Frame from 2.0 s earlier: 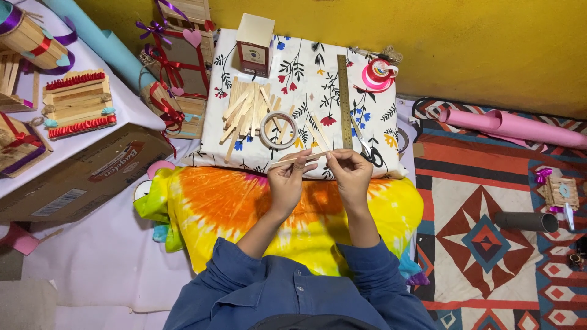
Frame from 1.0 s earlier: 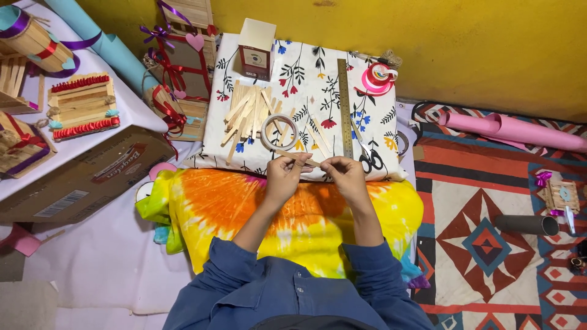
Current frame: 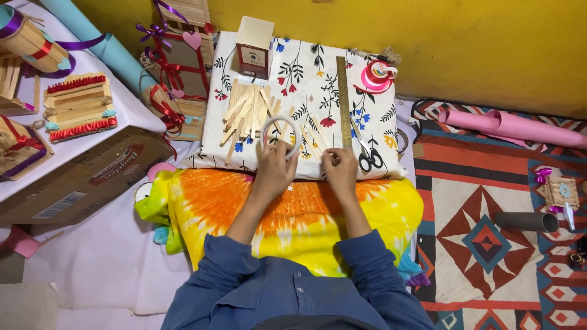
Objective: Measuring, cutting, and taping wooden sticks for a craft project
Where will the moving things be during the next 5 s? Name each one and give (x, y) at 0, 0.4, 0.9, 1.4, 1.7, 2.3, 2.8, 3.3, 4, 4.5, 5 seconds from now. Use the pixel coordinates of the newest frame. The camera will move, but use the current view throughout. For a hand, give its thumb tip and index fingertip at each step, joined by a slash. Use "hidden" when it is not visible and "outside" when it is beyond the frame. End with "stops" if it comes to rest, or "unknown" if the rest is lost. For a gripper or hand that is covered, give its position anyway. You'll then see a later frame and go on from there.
white tape roll: (281, 137) (306, 159) (311, 159) (306, 166) (305, 167) (303, 169) (301, 172) (301, 172) (271, 146) (272, 138) (272, 138)
black-handled scissors: (364, 148) (364, 148) (364, 148) (366, 149) (366, 149) (340, 176) (334, 177) (333, 177) (339, 155) (337, 169) (332, 176)
small piece of white tape: hidden hidden hidden hidden hidden hidden hidden hidden hidden (307, 154) (299, 164)
left hand: (298, 154)/(292, 151) (318, 177)/(312, 172) (315, 172)/(314, 156) (310, 172)/(315, 157) (309, 172)/(314, 158) (307, 173)/(312, 158) (307, 177)/(312, 165) (308, 178)/(311, 165) (292, 153)/(288, 139) (283, 142)/(290, 139) (309, 166)/(309, 164)
right hand: (325, 155)/(326, 153) (327, 161)/(326, 151) (326, 161)/(323, 159) (367, 159)/(372, 154) (367, 167)/(376, 166) (343, 202)/(350, 187) (338, 200)/(344, 186) (345, 197)/(346, 186) (353, 178)/(357, 169) (351, 183)/(355, 174) (351, 188)/(353, 177)

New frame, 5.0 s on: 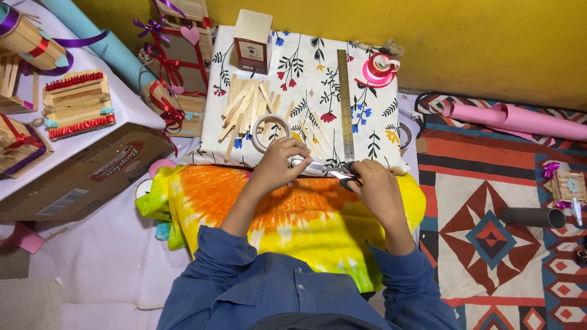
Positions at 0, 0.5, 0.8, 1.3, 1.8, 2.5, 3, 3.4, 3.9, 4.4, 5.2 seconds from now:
black-handled scissors: (332, 171) (381, 144) stops
wooden craft stick: (307, 136) (307, 136) (307, 136) (307, 136) (311, 137) (302, 161) (300, 162) (300, 162) (301, 164) (303, 161) (291, 161)
small piece of white tape: (298, 159) (304, 154) (305, 153) (309, 157) (314, 157) (321, 157) (306, 155) (306, 156) (307, 158) (308, 158) hidden
left hand: (308, 161)/(309, 159) (306, 155)/(308, 152) (306, 157)/(309, 153) (306, 163)/(309, 152) (299, 171)/(303, 163) (306, 152)/(307, 154) (303, 161)/(303, 157) (305, 163)/(307, 156) (305, 165)/(310, 158) (303, 160)/(310, 155) (307, 159)/(304, 156)
right hand: (352, 184)/(354, 172) (380, 159)/(387, 160) (349, 152)/(348, 149) (316, 156)/(316, 154) (316, 154)/(320, 135) (316, 158)/(319, 151) (310, 156)/(307, 158) (305, 159)/(306, 162) (307, 160)/(308, 165) (307, 160)/(311, 168) (318, 165)/(311, 155)

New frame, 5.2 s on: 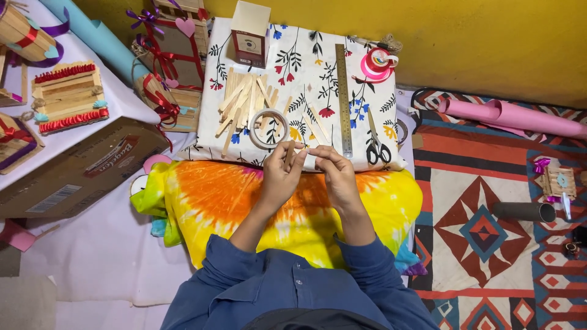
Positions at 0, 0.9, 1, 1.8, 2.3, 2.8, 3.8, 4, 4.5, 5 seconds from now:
wooden craft stick: (290, 156) (292, 157) (293, 157) (296, 160) (301, 158) (303, 157) (304, 160) (306, 159) (334, 136) hidden
left hand: (305, 154)/(302, 151) (302, 152)/(301, 153) (305, 152)/(303, 153) (303, 156)/(311, 155) (305, 151)/(310, 146) (309, 153)/(311, 146) (307, 158)/(312, 154) (301, 159)/(307, 154) (274, 147)/(274, 137) (266, 141)/(250, 134)
right hand: (316, 160)/(309, 150) (313, 161)/(309, 147) (313, 158)/(311, 146) (316, 154)/(318, 154) (312, 153)/(310, 154) (316, 151)/(313, 153) (303, 157)/(309, 162) (307, 156)/(311, 154) (342, 116)/(344, 117) (287, 102)/(280, 98)

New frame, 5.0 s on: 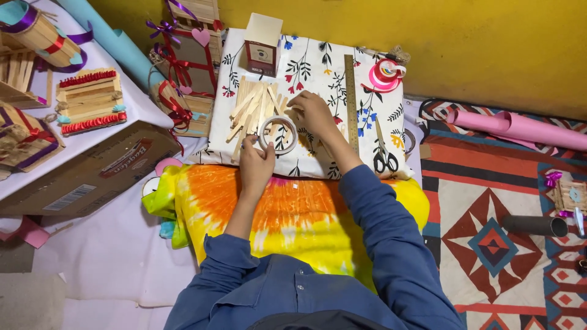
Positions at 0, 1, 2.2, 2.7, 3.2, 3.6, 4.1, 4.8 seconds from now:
white tape roll: (278, 135) (278, 135) (278, 135) (278, 135) (284, 129) (285, 141) (312, 177) (316, 157)
wooden craft stick: hidden hidden (291, 141) (308, 176) (271, 142) (248, 139) (298, 182) (290, 179)
left hand: (274, 148)/(259, 141) (268, 143)/(261, 139) (273, 141)/(278, 134) (304, 187)/(312, 180) (270, 161)/(278, 153) (270, 146)/(263, 137) (308, 191)/(312, 192) (312, 176)/(314, 174)
right hand: (295, 110)/(289, 106) (309, 113)/(303, 109) (303, 149)/(306, 155) (316, 167)/(316, 166) (285, 151)/(284, 138) (301, 146)/(294, 149) (318, 173)/(310, 178) (322, 163)/(327, 153)

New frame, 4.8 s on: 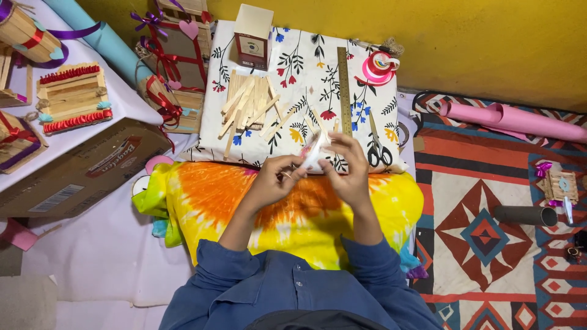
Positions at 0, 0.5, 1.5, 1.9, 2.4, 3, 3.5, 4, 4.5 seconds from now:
white tape roll: (315, 152) (313, 151) (301, 136) (305, 141) (306, 142) (307, 142) (300, 150) stops
black-handled scissors: (376, 143) (376, 143) (376, 143) (376, 143) (378, 143) (373, 147) (331, 164) stops
left hand: (308, 170)/(310, 168) (284, 148)/(296, 145) (306, 157)/(307, 145) (308, 159)/(308, 135) (310, 154)/(309, 132) (306, 154)/(308, 141) (304, 162)/(306, 150) stops
right hand: (319, 157)/(323, 147) (333, 150)/(321, 157) (317, 138)/(315, 131) (315, 141)/(313, 138) (376, 155)/(387, 150) (380, 165)/(386, 160) (340, 187)/(345, 173) (344, 185)/(346, 172) (346, 182)/(349, 173)

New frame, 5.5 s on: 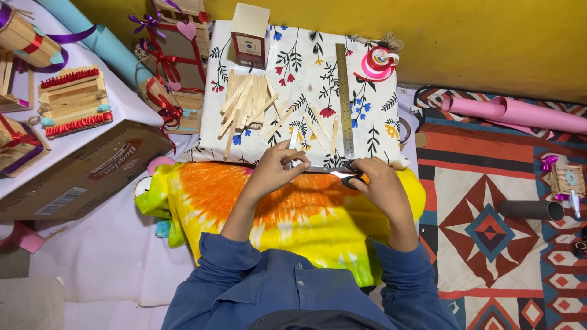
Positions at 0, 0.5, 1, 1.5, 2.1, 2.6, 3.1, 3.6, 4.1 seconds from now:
white tape roll: (293, 143) (289, 142) (297, 143) (298, 144) (282, 138) (270, 140) (271, 146) (277, 146) (280, 142)
black-handled scissors: (334, 171) (376, 138) stops
wooden craft stick: hidden (286, 148) (293, 151) (295, 150) (291, 148) (301, 152) (307, 150) stops
small piece of white tape: hidden (308, 147) (315, 151) (313, 153) (321, 153) (321, 163) hidden hidden hidden
left hand: (305, 165)/(306, 161) (301, 150)/(309, 146) (309, 153)/(316, 150) (311, 154)/(316, 151) (286, 143)/(303, 132) (284, 140)/(286, 139) (298, 148)/(295, 145) (306, 150)/(307, 141) (309, 146)/(310, 137)
right hand: (352, 183)/(353, 169) (383, 153)/(392, 147) (326, 155)/(326, 147) (319, 157)/(317, 155) (320, 156)/(331, 146) (320, 161)/(336, 144) (331, 146)/(333, 145) (309, 145)/(307, 147) (309, 141)/(309, 143)

